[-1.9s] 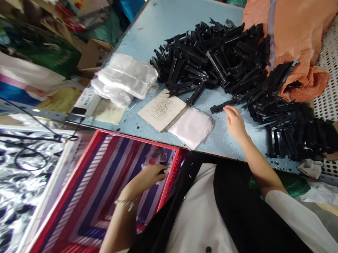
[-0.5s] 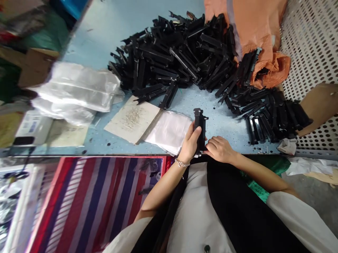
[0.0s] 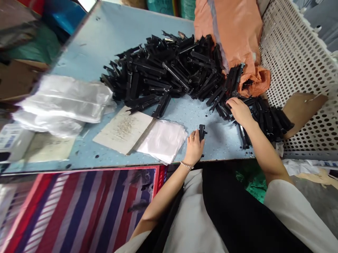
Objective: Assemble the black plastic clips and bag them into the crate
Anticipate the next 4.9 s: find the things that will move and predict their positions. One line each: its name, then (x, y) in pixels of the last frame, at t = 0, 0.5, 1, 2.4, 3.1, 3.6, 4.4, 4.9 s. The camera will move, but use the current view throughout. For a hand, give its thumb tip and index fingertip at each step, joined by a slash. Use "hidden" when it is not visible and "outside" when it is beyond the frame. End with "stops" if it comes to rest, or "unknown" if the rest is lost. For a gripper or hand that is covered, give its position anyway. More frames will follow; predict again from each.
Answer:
black plastic clip: (202, 135) (197, 144) stops
black plastic clip: (232, 108) (188, 146) (189, 143) (192, 144) hidden hidden (212, 144) (212, 144)
black plastic clip: hidden hidden hidden (216, 107) (174, 134) (182, 137) (193, 145) (197, 145)
black plastic clip: hidden hidden hidden hidden (218, 110) (218, 110) (214, 115) (192, 139)
left hand: (202, 139)/(197, 129) (186, 134)/(196, 132) (197, 145)/(187, 127) (189, 137)/(185, 129) (186, 129)/(185, 118) (188, 138)/(183, 124) (195, 139)/(189, 128) (199, 136)/(199, 136)
right hand: (231, 106)/(224, 105) (201, 138)/(197, 132) (200, 128)/(199, 141) (216, 106)/(213, 105) (204, 143)/(196, 140) (193, 136)/(197, 138) (211, 116)/(214, 110) (201, 122)/(204, 133)

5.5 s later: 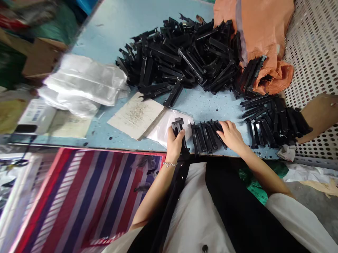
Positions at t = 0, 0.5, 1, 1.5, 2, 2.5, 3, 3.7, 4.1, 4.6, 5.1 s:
black plastic clip: (221, 134) (221, 134) (221, 134) (221, 134) (221, 134) (229, 132) (237, 129) stops
black plastic clip: (180, 135) (199, 138) (210, 132) (210, 132) (210, 132) (210, 132) (210, 132) (210, 132) (210, 132) (209, 137) (199, 126)
black plastic clip: hidden (255, 107) (240, 119) (207, 134) (197, 129) (197, 135) (201, 128) (186, 136) (185, 138) (143, 181) hidden
small clear plastic bag: hidden hidden hidden hidden hidden hidden (173, 128) (172, 131) (172, 134) (138, 176) hidden
left hand: (186, 130)/(181, 128) (196, 132)/(192, 123) (209, 128)/(211, 122) (203, 130)/(213, 132) (198, 126)/(202, 130) (198, 134)/(198, 128) (192, 136)/(191, 128) (168, 132)/(171, 133) (173, 143)/(181, 131) (151, 180)/(156, 172) (170, 154)/(169, 161)
right hand: (218, 131)/(217, 126) (253, 107)/(246, 105) (245, 123)/(234, 112) (216, 127)/(214, 125) (200, 150)/(205, 147) (229, 130)/(226, 124) (204, 148)/(204, 139) (197, 143)/(190, 149) (193, 140)/(187, 146) (211, 133)/(201, 131) (209, 126)/(205, 122)

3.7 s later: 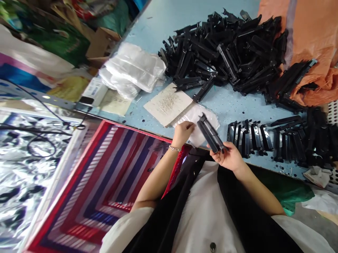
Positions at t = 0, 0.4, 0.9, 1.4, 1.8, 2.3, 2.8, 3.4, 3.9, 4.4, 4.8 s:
black plastic clip: (246, 138) (246, 138) (246, 138) (246, 138) (246, 138) (246, 138) (246, 138) (246, 138) (244, 140) (235, 142) (234, 133)
black plastic clip: (234, 134) (234, 134) (233, 139) (225, 126) (226, 127) (222, 127) (210, 135) (210, 130) (168, 165) hidden hidden
black plastic clip: (210, 134) (208, 135) (164, 165) hidden hidden hidden hidden hidden hidden hidden hidden
small clear plastic bag: (196, 125) (200, 129) (162, 161) hidden hidden hidden hidden hidden hidden hidden hidden
small clear plastic bag: hidden hidden hidden (195, 123) (199, 123) (198, 124) (199, 126) (204, 124) (167, 160) hidden hidden
left hand: (192, 126)/(194, 127) (197, 137)/(207, 128) (171, 167)/(175, 160) (190, 146)/(188, 153) (199, 125)/(196, 126) (196, 126)/(196, 117) (190, 123)/(195, 123) (200, 141)/(211, 131) (174, 168)/(179, 163) (190, 147)/(188, 151) (205, 128)/(202, 130)
right hand: (220, 142)/(211, 147) (215, 138)/(209, 143) (235, 135)/(224, 131) (235, 128)/(231, 124) (230, 137)/(229, 139) (224, 140)/(223, 140) (216, 146)/(216, 144) (212, 140)/(212, 142) (242, 146)/(244, 141) (242, 150)/(242, 148) (234, 142)/(234, 142)

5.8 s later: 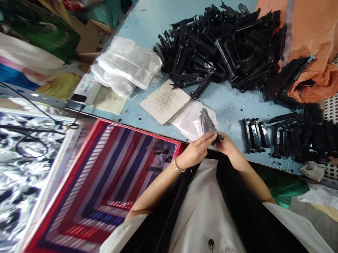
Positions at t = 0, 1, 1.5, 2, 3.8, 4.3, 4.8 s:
black plastic clip: (264, 134) (264, 134) (264, 134) (264, 134) (251, 130) (223, 130) (213, 129)
black plastic clip: (252, 135) (239, 132) (224, 129) (209, 133) hidden hidden hidden
small clear plastic bag: hidden hidden hidden hidden (195, 121) (198, 121) (205, 122)
left hand: (203, 143)/(214, 131) (192, 143)/(190, 148) (195, 119)/(192, 119) (187, 119)/(195, 116) unknown
right hand: (210, 136)/(211, 137) (243, 142)/(242, 139) (226, 141)/(226, 142) (214, 141)/(212, 141) (252, 140)/(251, 139) (224, 141)/(224, 144) (216, 134)/(207, 137)

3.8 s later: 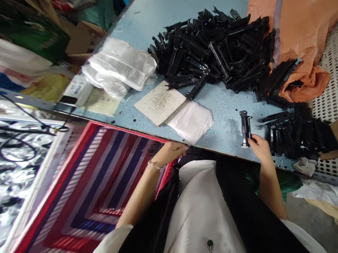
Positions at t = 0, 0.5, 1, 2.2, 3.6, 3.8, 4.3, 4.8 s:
black plastic clip: (246, 129) (218, 128) (208, 128) hidden hidden hidden hidden hidden
black plastic clip: hidden hidden hidden (275, 116) (226, 127) (233, 135) (240, 125) (233, 127)
small clear plastic bag: (191, 122) (194, 122) (201, 122) hidden hidden hidden hidden hidden
right hand: (247, 138)/(246, 137) (220, 140)/(220, 143) (212, 133)/(203, 137) (270, 119)/(274, 113) (230, 140)/(229, 143) (268, 106)/(266, 101) (260, 104)/(258, 105) (245, 122)/(244, 133)

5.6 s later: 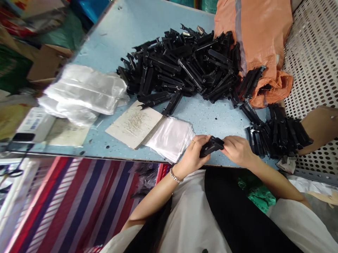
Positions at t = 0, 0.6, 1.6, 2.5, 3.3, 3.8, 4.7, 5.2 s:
black plastic clip: (211, 146) (209, 147) (202, 146) (196, 150) (202, 149) (216, 152) stops
black plastic clip: (251, 115) (251, 115) (251, 115) (251, 115) (251, 115) (234, 117) (202, 131) (205, 145)
left hand: (208, 153)/(211, 137) (206, 152)/(209, 137) (206, 152)/(202, 136) (203, 149)/(198, 136) (208, 141)/(204, 139) (221, 135)/(216, 121) (203, 128)/(201, 125) (201, 143)/(200, 135)
right hand: (219, 146)/(224, 153) (218, 147)/(221, 150) (213, 139)/(214, 148) (208, 138)/(210, 142) (210, 131)/(213, 134) (236, 115)/(232, 114) (205, 143)/(208, 146) unknown

